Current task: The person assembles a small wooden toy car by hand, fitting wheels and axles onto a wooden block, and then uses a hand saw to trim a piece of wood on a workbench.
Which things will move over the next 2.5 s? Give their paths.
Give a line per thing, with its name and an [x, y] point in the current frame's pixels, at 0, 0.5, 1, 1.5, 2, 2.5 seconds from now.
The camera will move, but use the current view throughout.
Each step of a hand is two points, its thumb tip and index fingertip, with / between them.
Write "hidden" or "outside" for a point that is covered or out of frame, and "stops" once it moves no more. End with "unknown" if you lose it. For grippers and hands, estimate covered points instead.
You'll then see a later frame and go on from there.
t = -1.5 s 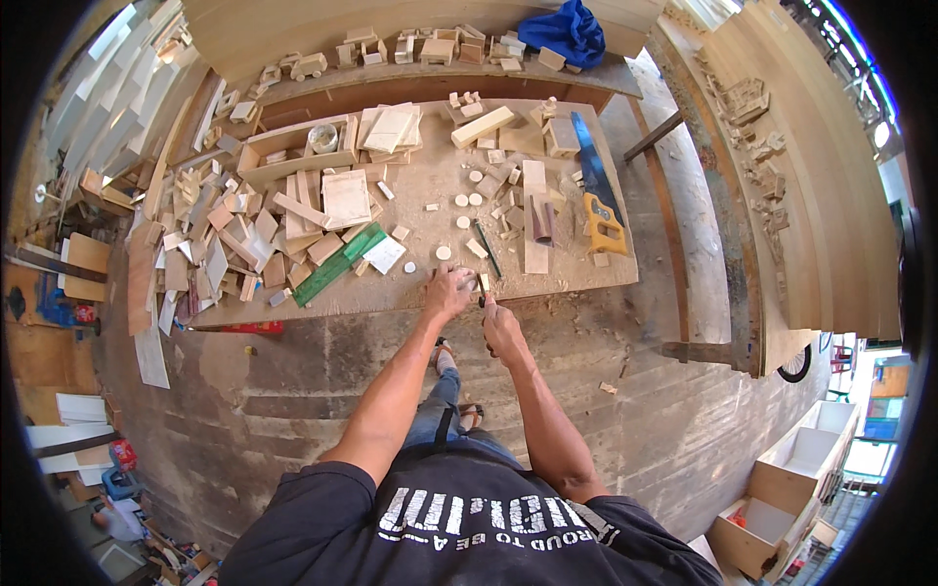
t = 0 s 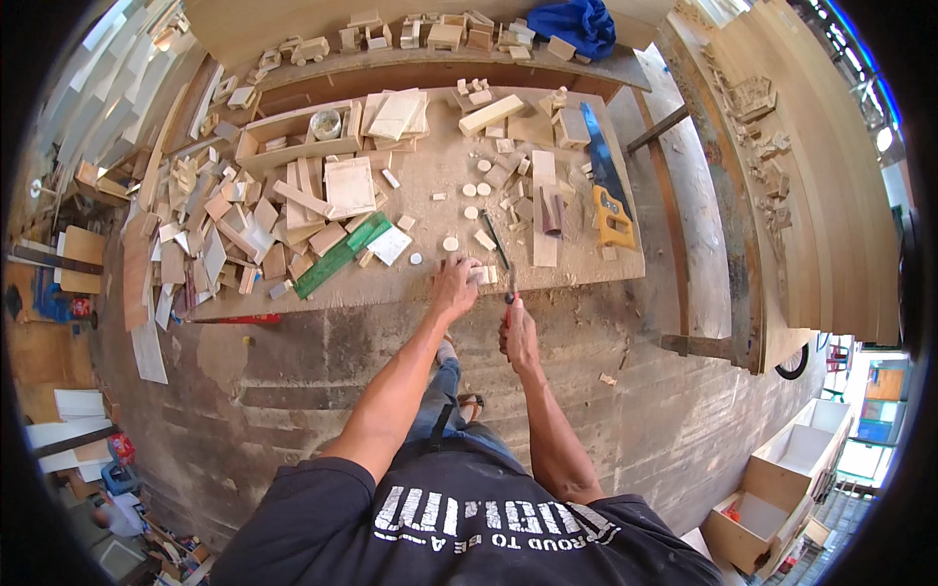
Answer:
small red-handled cutting tool: [511, 289] [489, 293] stops
right hand: [513, 296]/[502, 319] [498, 303]/[490, 318] [496, 304]/[490, 315] [496, 306]/[487, 321] [498, 302]/[490, 316] [495, 301]/[489, 304]

